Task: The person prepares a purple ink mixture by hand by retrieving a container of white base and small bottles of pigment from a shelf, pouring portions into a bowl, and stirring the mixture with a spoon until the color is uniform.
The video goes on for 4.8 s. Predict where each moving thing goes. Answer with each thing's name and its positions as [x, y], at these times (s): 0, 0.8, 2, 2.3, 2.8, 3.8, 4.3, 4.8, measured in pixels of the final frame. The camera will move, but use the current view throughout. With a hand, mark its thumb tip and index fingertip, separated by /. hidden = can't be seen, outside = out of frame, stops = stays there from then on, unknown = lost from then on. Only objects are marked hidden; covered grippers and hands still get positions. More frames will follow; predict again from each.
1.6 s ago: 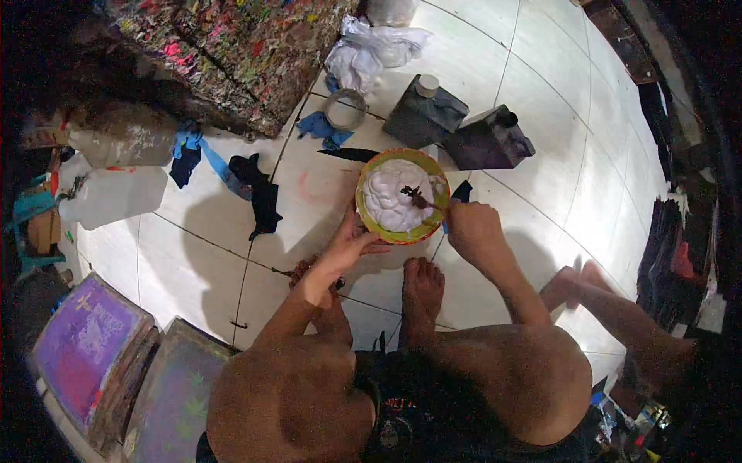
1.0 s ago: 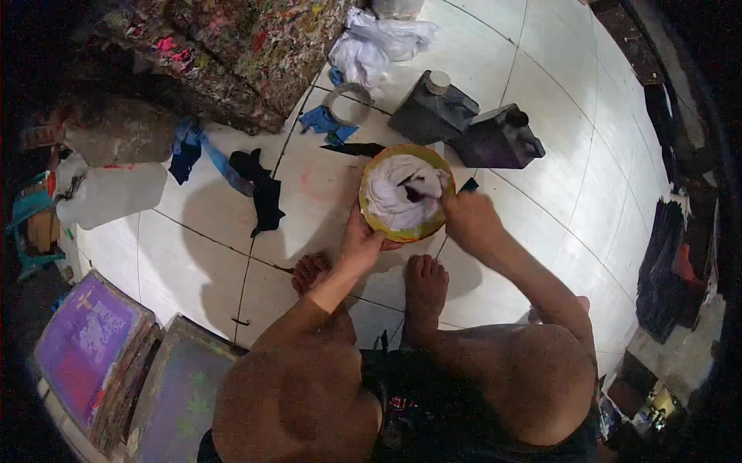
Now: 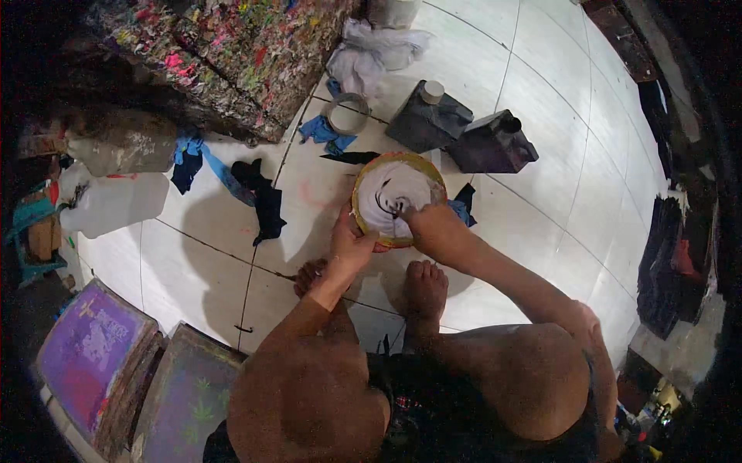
metal spoon: [402, 210] [401, 211] [407, 187] [408, 193] [413, 184] [415, 197] stops
dark purple pigment jug with black neck: [493, 146] [493, 146] [493, 146] [493, 146] [493, 146] [491, 140] [488, 215] [454, 224]
dark navy and blue cloth scraps: [268, 214] [268, 214] [268, 214] [268, 214] [268, 214] [271, 208] [284, 215] [294, 217]
left hand: [374, 228]/[357, 197] [365, 225]/[350, 193] [363, 225]/[349, 188] [361, 223]/[346, 186] [358, 226]/[343, 191] [270, 212]/[263, 213] [278, 220]/[278, 209] [287, 213]/[280, 218]
right hand: [425, 222]/[420, 215] [425, 221]/[421, 214] [426, 212]/[424, 208] [426, 208]/[424, 204] [428, 205]/[428, 199] [494, 149]/[524, 133] [490, 235]/[499, 184] [459, 244]/[460, 199]

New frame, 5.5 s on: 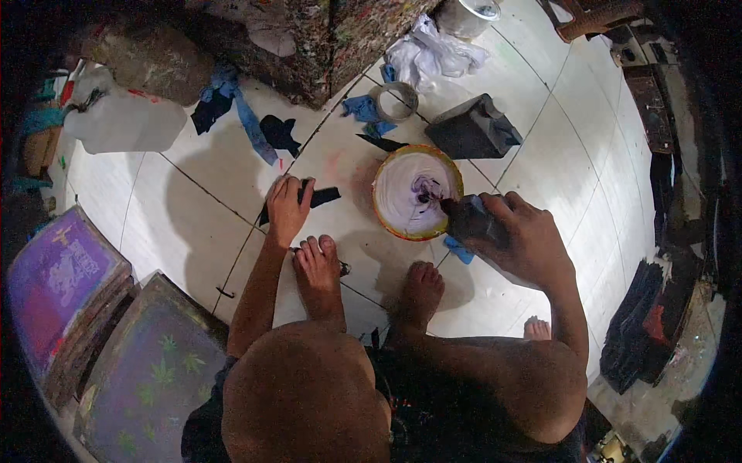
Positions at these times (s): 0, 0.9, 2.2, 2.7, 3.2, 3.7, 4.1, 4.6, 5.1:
metal spoon: [435, 198] [435, 198] [431, 194] [428, 201] [415, 188] [416, 185] [409, 186] [413, 189] [424, 191]
dark purple pigment jug with black neck: [481, 223] [501, 213] [517, 168] stops
dark navy and blue cloth scraps: [306, 197] [321, 167] [297, 179] stops
left hand: [307, 184]/[297, 190] [306, 183]/[299, 180] [390, 222]/[373, 180] [386, 224]/[369, 183] [395, 223]/[377, 182] [391, 224]/[375, 185] [393, 222]/[373, 183] [390, 222]/[368, 186] [386, 219]/[365, 184]
right hand: [475, 243]/[484, 201] [495, 242]/[499, 187] [437, 210]/[436, 198] [433, 220]/[429, 206] [428, 208]/[427, 198] [428, 211]/[427, 203] [425, 205]/[423, 197] [429, 211]/[424, 208] [441, 204]/[440, 200]

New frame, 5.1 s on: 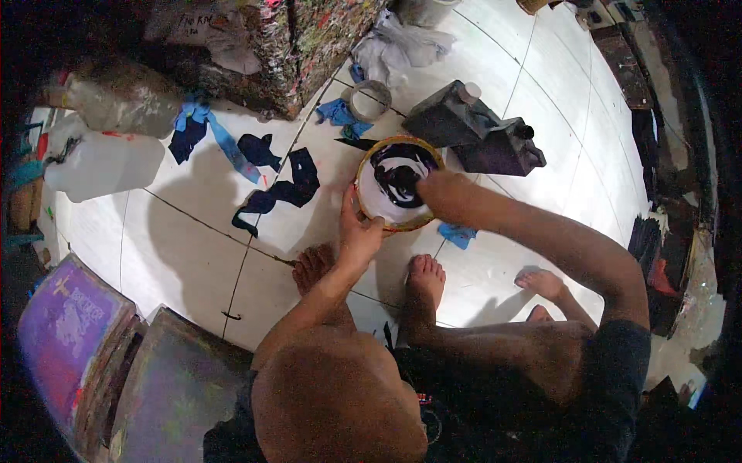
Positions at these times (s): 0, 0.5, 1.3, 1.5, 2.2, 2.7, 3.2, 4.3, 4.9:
metal spoon: [414, 185] [424, 165] [419, 160] [418, 189] [406, 161] [416, 170] [414, 187] [411, 165] [408, 180]
right hand: [433, 196]/[431, 192] [438, 186]/[439, 181] [445, 180]/[442, 171] [435, 203]/[435, 199] [427, 182]/[427, 179] [432, 187]/[432, 183] [430, 195]/[430, 192] [432, 178]/[430, 173] [427, 192]/[422, 189]

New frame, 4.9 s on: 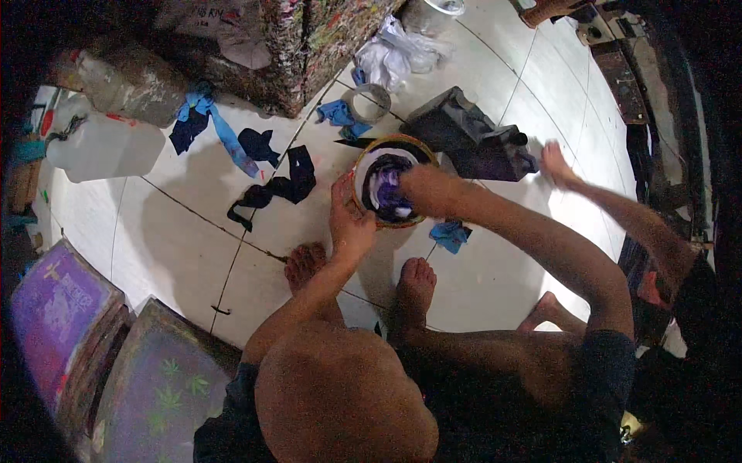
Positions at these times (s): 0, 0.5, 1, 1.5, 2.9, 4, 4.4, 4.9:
yellow-rimmed bowl of ink: [395, 181] [391, 179] [390, 180] [395, 186] [387, 196] stops
metal spoon: [399, 182] [398, 166] [410, 174] [402, 191] [415, 192] stops
dark navy and blue cloth scraps: [281, 188] [281, 188] [281, 188] [281, 188] [281, 188] [252, 174] [253, 168] [305, 165]
left hand: [372, 209]/[347, 175] [369, 210]/[345, 174] [369, 210]/[347, 175] [369, 207]/[347, 173] [367, 156]/[369, 136] [268, 169]/[264, 160] [258, 176]/[251, 156] [309, 151]/[299, 143]
right hand: [417, 193]/[413, 190] [418, 182]/[416, 177] [420, 190]/[419, 184] [419, 199]/[419, 197] [427, 200]/[434, 197] [428, 196]/[436, 198] [430, 200]/[433, 200] [424, 200]/[434, 200]

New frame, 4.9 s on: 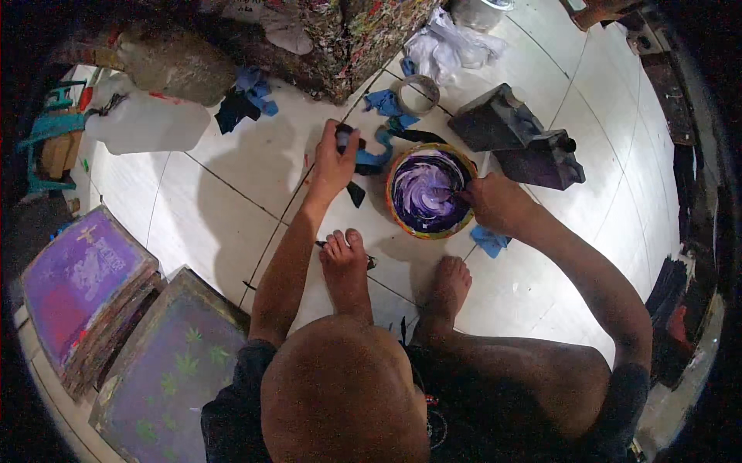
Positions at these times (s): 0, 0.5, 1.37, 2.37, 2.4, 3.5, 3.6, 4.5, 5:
yellow-rimmed bowl of ink: [431, 191] [431, 191] [436, 192] [436, 188] [437, 188] [435, 173] stops
metal spoon: [457, 193] [458, 194] [460, 194] [442, 198] [448, 198] [437, 173] [446, 180] [448, 156] [444, 175]
dark navy and blue cloth scraps: [352, 150] [378, 127] [394, 160] [394, 162] [395, 161] [399, 143] stops
left hand: [358, 137]/[349, 128] [377, 143]/[368, 124] [392, 170]/[388, 155] [395, 171]/[385, 164] [395, 171]/[385, 162] [397, 152]/[391, 140] [397, 151]/[392, 137] [396, 154]/[392, 140] [396, 149]/[390, 143]
right hand: [469, 200]/[480, 201] [470, 202]/[481, 204] [479, 204]/[476, 205] [457, 207]/[457, 202] [461, 209]/[461, 203] [458, 192]/[456, 187] [464, 195]/[462, 189] [460, 176]/[458, 171] [462, 186]/[460, 183]

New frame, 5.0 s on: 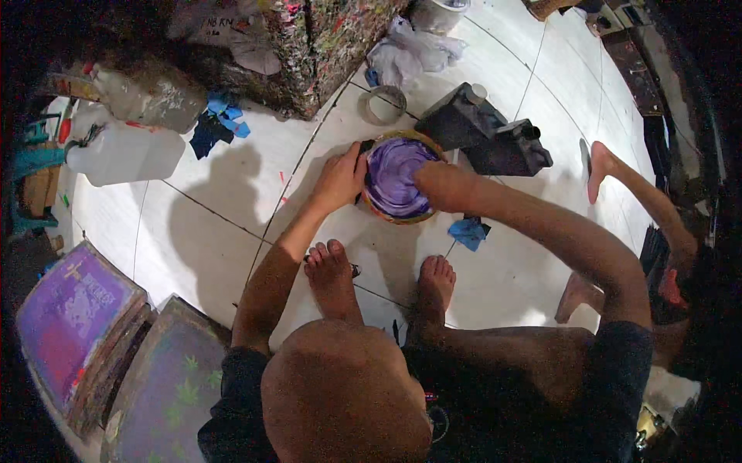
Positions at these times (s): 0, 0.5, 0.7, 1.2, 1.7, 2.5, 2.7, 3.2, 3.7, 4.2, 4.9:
metal spoon: [414, 177] [426, 154] [413, 180] [435, 160] [429, 160] [434, 177] [412, 180] [417, 163] [422, 194] [417, 154] [419, 168]
dark navy and blue cloth scraps: [365, 149] [367, 151] [367, 151] [347, 166] [269, 170] stops
left hand: [365, 158]/[358, 153] [365, 160]/[361, 151] [366, 159]/[361, 150] [340, 164]/[333, 152] [384, 216]/[390, 209] [394, 211]/[397, 198] [394, 211]/[394, 202] [392, 212]/[386, 194] [384, 211]/[378, 193] [389, 207]/[382, 188] [390, 213]/[385, 192]
right hand: [433, 185]/[431, 183] [438, 177]/[435, 171] [433, 189]/[431, 185] [453, 172]/[452, 170] [454, 168]/[449, 155] [451, 194]/[450, 187] [433, 193]/[430, 190] [439, 184]/[438, 182] [432, 198]/[433, 195] [433, 175]/[437, 175] [430, 177]/[429, 171]

